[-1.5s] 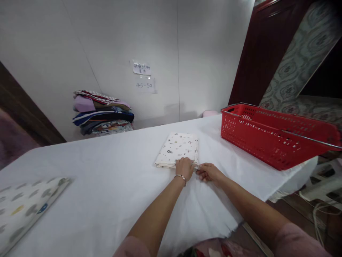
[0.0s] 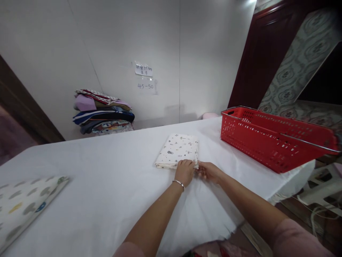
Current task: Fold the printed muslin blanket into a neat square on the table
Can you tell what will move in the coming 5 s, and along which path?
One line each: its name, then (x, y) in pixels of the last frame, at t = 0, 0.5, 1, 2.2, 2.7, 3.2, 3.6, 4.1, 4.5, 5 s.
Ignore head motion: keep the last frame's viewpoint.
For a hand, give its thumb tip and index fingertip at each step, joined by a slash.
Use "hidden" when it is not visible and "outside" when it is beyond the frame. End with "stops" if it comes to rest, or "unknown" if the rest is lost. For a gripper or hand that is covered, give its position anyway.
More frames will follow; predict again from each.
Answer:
folded white printed muslin blanket: (179, 151) (179, 151) (180, 152) (180, 151) (167, 162) (168, 162) (165, 167) (160, 167) stops
left hand: (194, 169)/(196, 165) (189, 170)/(191, 163) (166, 166)/(171, 162) (164, 160)/(158, 156) (142, 161)/(137, 156) (145, 159)/(138, 153) (149, 154)/(145, 148) (193, 177)/(190, 173) (193, 174)/(190, 173) (193, 179)/(193, 175)
right hand: (197, 161)/(195, 167) (196, 164)/(196, 167) (196, 165)/(196, 167) (193, 160)/(196, 156) (193, 168)/(192, 159) (189, 153)/(190, 153) (197, 167)/(199, 169) (196, 176)/(194, 175) (196, 176)/(193, 174) (194, 171)/(193, 172)

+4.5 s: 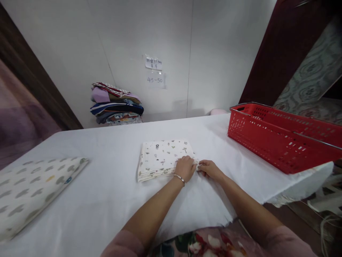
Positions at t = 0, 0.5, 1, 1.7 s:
left hand: (196, 165)/(193, 165) (196, 170)/(196, 166) (153, 174)/(153, 176) (140, 180)/(141, 178)
right hand: (199, 168)/(197, 166) (197, 163)/(196, 164) (197, 165)/(198, 165) (144, 176)/(147, 178)

